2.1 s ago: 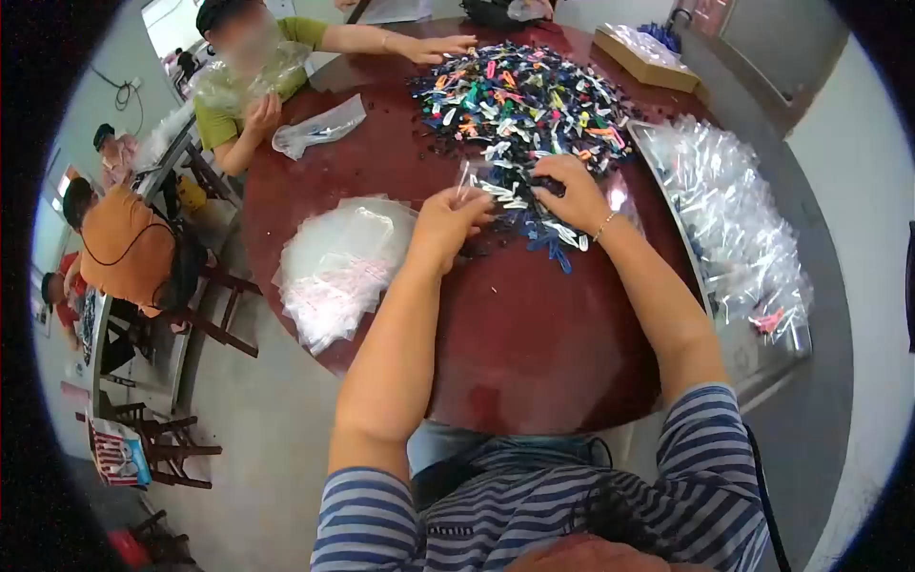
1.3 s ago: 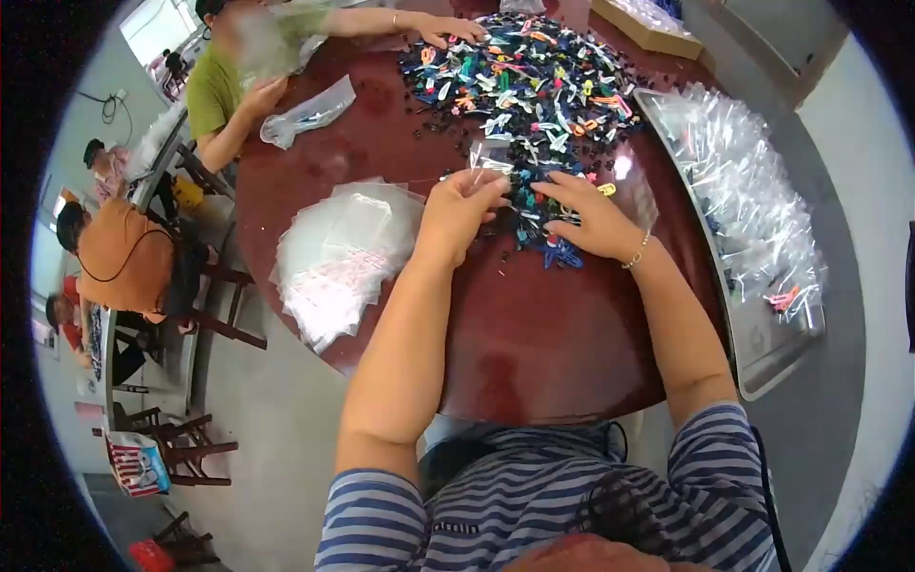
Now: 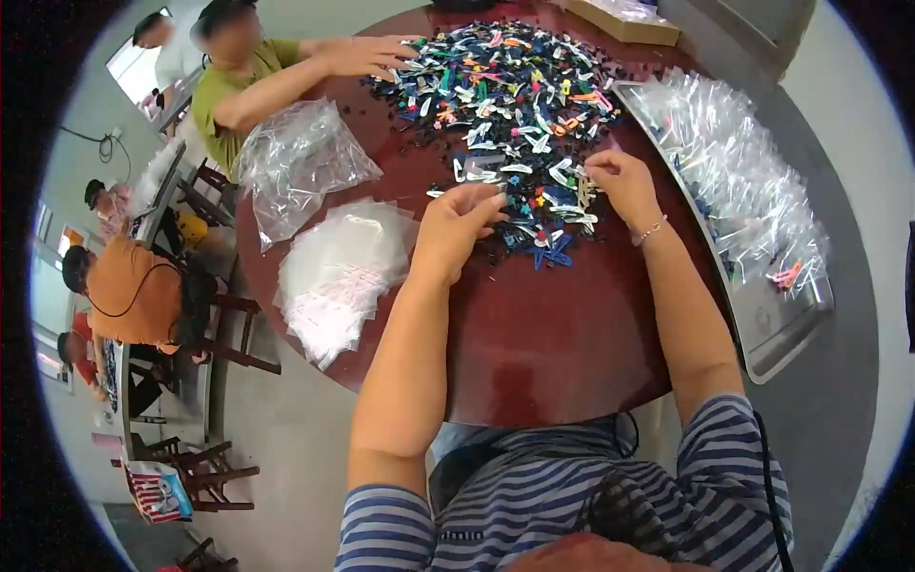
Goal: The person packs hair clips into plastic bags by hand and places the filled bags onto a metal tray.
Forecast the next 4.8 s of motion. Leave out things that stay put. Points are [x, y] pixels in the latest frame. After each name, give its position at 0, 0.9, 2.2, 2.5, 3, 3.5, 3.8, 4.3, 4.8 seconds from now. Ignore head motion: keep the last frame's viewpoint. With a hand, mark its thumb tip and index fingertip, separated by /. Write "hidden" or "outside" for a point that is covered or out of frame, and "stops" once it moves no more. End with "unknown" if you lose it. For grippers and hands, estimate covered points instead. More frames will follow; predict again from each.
clear plastic bag: [483, 183] [494, 186] [515, 192] [519, 212] [523, 214] [499, 183] [496, 181] [501, 185] [502, 186]
small green hair clip: hidden hidden [539, 177] [526, 195] [526, 202] stops
left hand: [497, 199]/[496, 192] [507, 204]/[505, 198] [526, 217]/[524, 205] [534, 232]/[537, 218] [539, 237]/[539, 228] [514, 205]/[517, 200] stops
right hand: [588, 174]/[586, 167] [580, 172]/[578, 167] [548, 187]/[540, 170] [538, 203]/[529, 185] [537, 215]/[531, 198] [607, 184]/[606, 176] [584, 196]/[583, 184] [571, 206]/[571, 191] [570, 188]/[573, 176]

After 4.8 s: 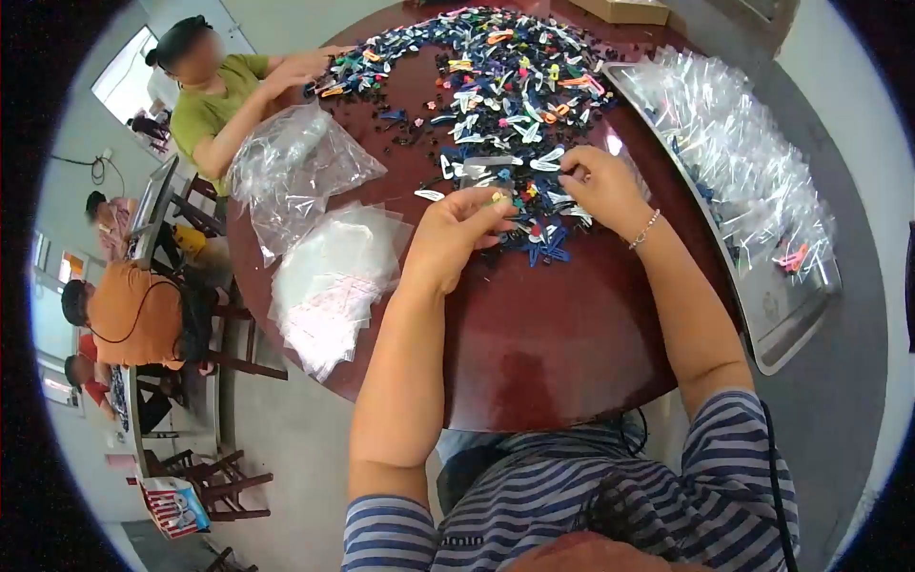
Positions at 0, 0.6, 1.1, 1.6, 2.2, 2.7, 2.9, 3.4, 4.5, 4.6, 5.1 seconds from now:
clear plastic bag: [489, 182] [477, 184] [482, 184] [515, 204] [474, 176] [469, 173] [466, 173] [505, 192] [531, 204] stops
long yellow hair clip: [587, 183] [587, 183] [587, 183] [587, 183] [600, 170] [593, 183] [593, 186] [578, 149] [560, 156] [549, 166] [524, 189]
small green hair clip: [515, 203] [494, 205] [504, 193] hidden hidden hidden hidden hidden [545, 228] stops
small yellow hair clip: [497, 197] [497, 194] [498, 203] hidden hidden hidden hidden hidden [536, 226] [536, 227] hidden
left hand: [503, 202]/[504, 199] [485, 185]/[503, 190] [472, 174]/[515, 188] [523, 217]/[533, 212] [491, 189]/[503, 185] [483, 188]/[494, 186] [480, 186]/[492, 183] [519, 212]/[524, 207] [536, 234]/[547, 226] stops
right hand: [562, 178]/[566, 165] [539, 203]/[541, 190] [541, 205]/[534, 192] [522, 197]/[522, 183] [608, 174]/[605, 163] [595, 195]/[607, 188] [597, 198]/[607, 188] [574, 162]/[568, 158] [564, 151]/[553, 136] [555, 158]/[546, 145] [530, 178]/[525, 175]

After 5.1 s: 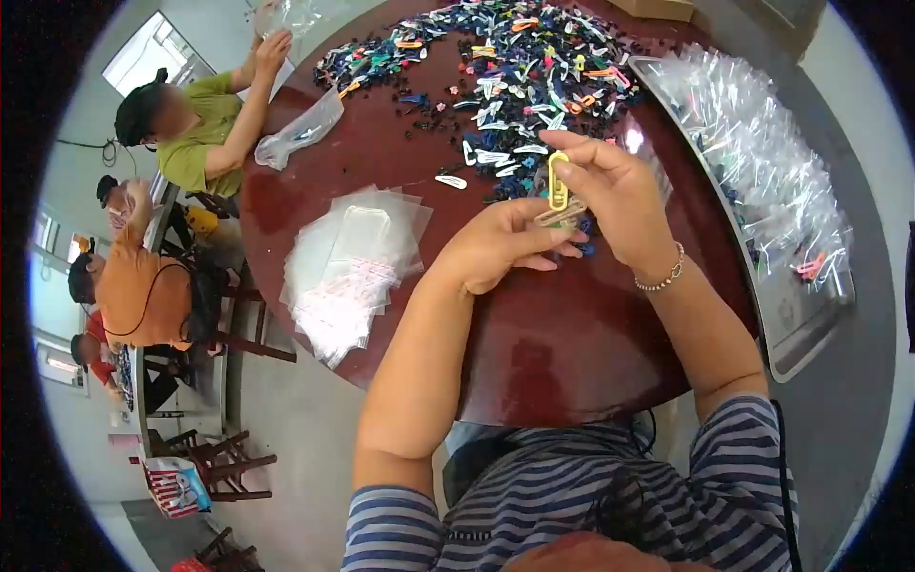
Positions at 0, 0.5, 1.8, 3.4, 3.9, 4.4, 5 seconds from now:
clear plastic bag: [558, 203] [556, 207] [659, 150] [811, 264] stops
clear plastic bag: hidden hidden hidden [366, 237] hidden hidden [387, 182]
long yellow hair clip: [558, 180] [542, 193] [631, 165] [800, 261] stops
small green hair clip: [568, 226] [565, 221] [657, 190] hidden hidden hidden hidden
left hand: [565, 232]/[574, 221] [563, 230]/[572, 217] [557, 210]/[563, 198] [483, 164]/[488, 160] [470, 162]/[466, 161] [485, 170]/[482, 167] [426, 160]/[416, 150]
right hand: [560, 168]/[554, 166] [552, 172]/[542, 173] [697, 137]/[694, 140] [502, 251]/[492, 238] unknown

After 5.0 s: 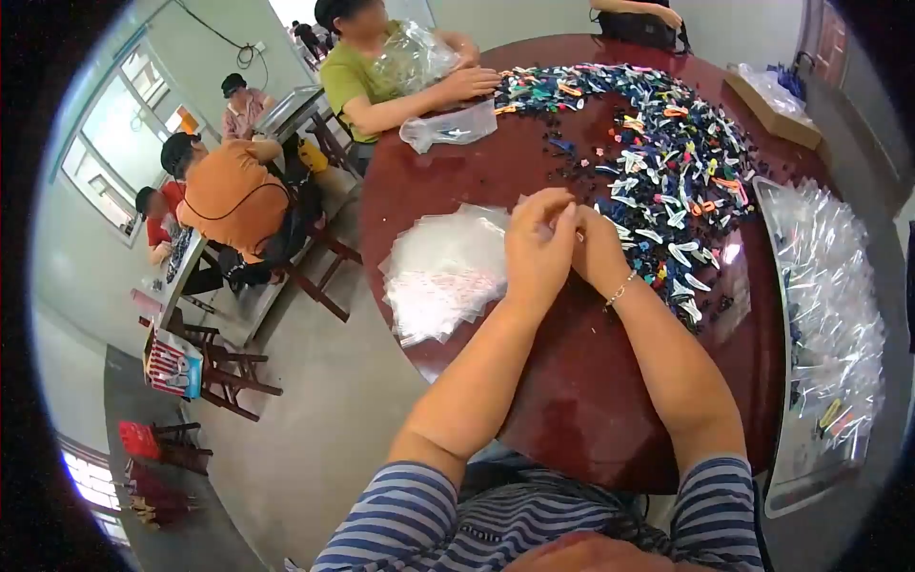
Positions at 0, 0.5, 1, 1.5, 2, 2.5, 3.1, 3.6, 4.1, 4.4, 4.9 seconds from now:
clear plastic bag: [526, 214] [565, 190] [553, 188] [555, 202] [548, 206] [568, 201] [598, 205] [597, 204] [605, 210] stops
left hand: [571, 213]/[565, 201] [561, 208]/[558, 203] [535, 194]/[539, 192] [558, 194]/[563, 198] [564, 213]/[567, 217] [572, 229]/[575, 227] [584, 240]/[590, 229] [588, 248]/[595, 227] [592, 256]/[604, 232] [590, 255]/[603, 229] [590, 248]/[603, 226]
right hand: [564, 229]/[563, 226] [598, 193]/[589, 184] [589, 194]/[591, 172] [586, 196]/[583, 193] [569, 218]/[561, 200] [581, 229]/[575, 219] [585, 239]/[581, 232] [582, 239]/[574, 234] [584, 242]/[578, 238] [585, 251]/[585, 246] [574, 251]/[577, 243]

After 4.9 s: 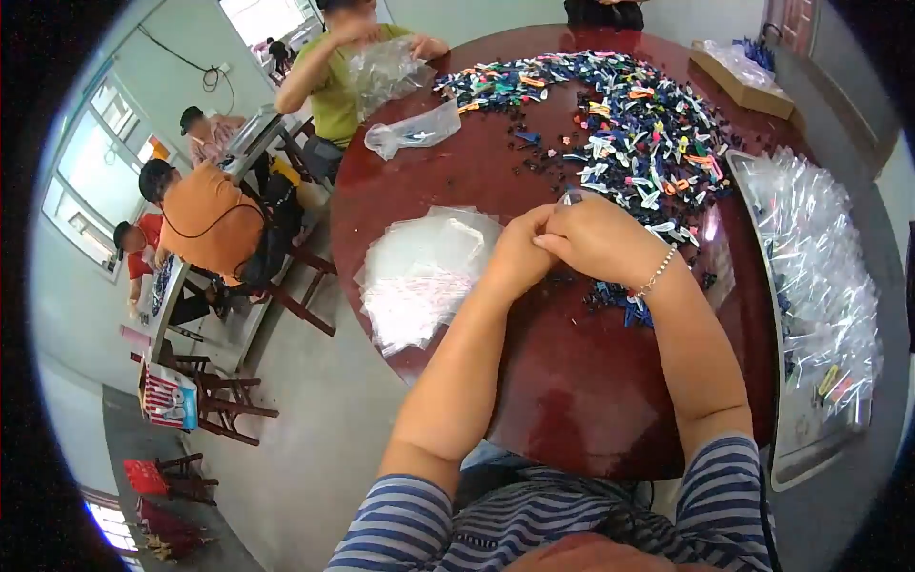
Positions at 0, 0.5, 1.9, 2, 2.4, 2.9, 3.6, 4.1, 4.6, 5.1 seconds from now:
clear plastic bag: [570, 199] [570, 202] [572, 203] [571, 203] hidden hidden hidden hidden hidden [549, 195]
left hand: [562, 239]/[573, 215] [570, 245]/[579, 220] [580, 254]/[587, 228] [579, 254]/[585, 227] [578, 249]/[583, 222] [577, 248]/[584, 222] [576, 247]/[582, 218] [573, 246]/[581, 221] [574, 245]/[579, 224] [566, 226]/[561, 210]
right hand: [544, 243]/[547, 235] [560, 243]/[557, 241] [563, 248]/[557, 241] [564, 246]/[557, 239] [563, 246]/[558, 243] [559, 246]/[560, 245] [559, 244]/[561, 245] [559, 242]/[557, 242] [559, 243]/[556, 241] [580, 198]/[572, 160]

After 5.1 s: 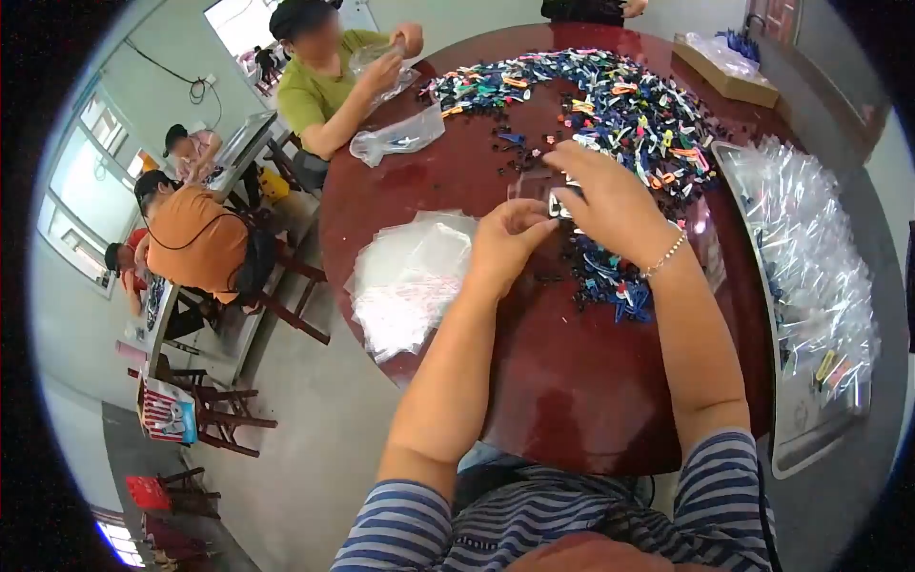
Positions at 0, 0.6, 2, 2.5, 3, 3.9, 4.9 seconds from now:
clear plastic bag: [533, 194] [546, 199] [549, 200] [549, 201] [549, 202] [554, 207] [544, 203]
orange hair clip: hidden hidden hidden hidden hidden [654, 185] [574, 184]
handful of black and white hair clips: hidden hidden [639, 131] [659, 114] hidden hidden hidden
left hand: [551, 225]/[545, 209] [561, 232]/[553, 217] [564, 235]/[556, 218] [562, 236]/[553, 220] [563, 236]/[556, 219] stops
right hand: [563, 196]/[553, 158] [598, 201]/[604, 182] [704, 121]/[646, 106] [742, 110]/[668, 79] [707, 98]/[652, 85] [667, 193]/[662, 178] [565, 189]/[563, 180]

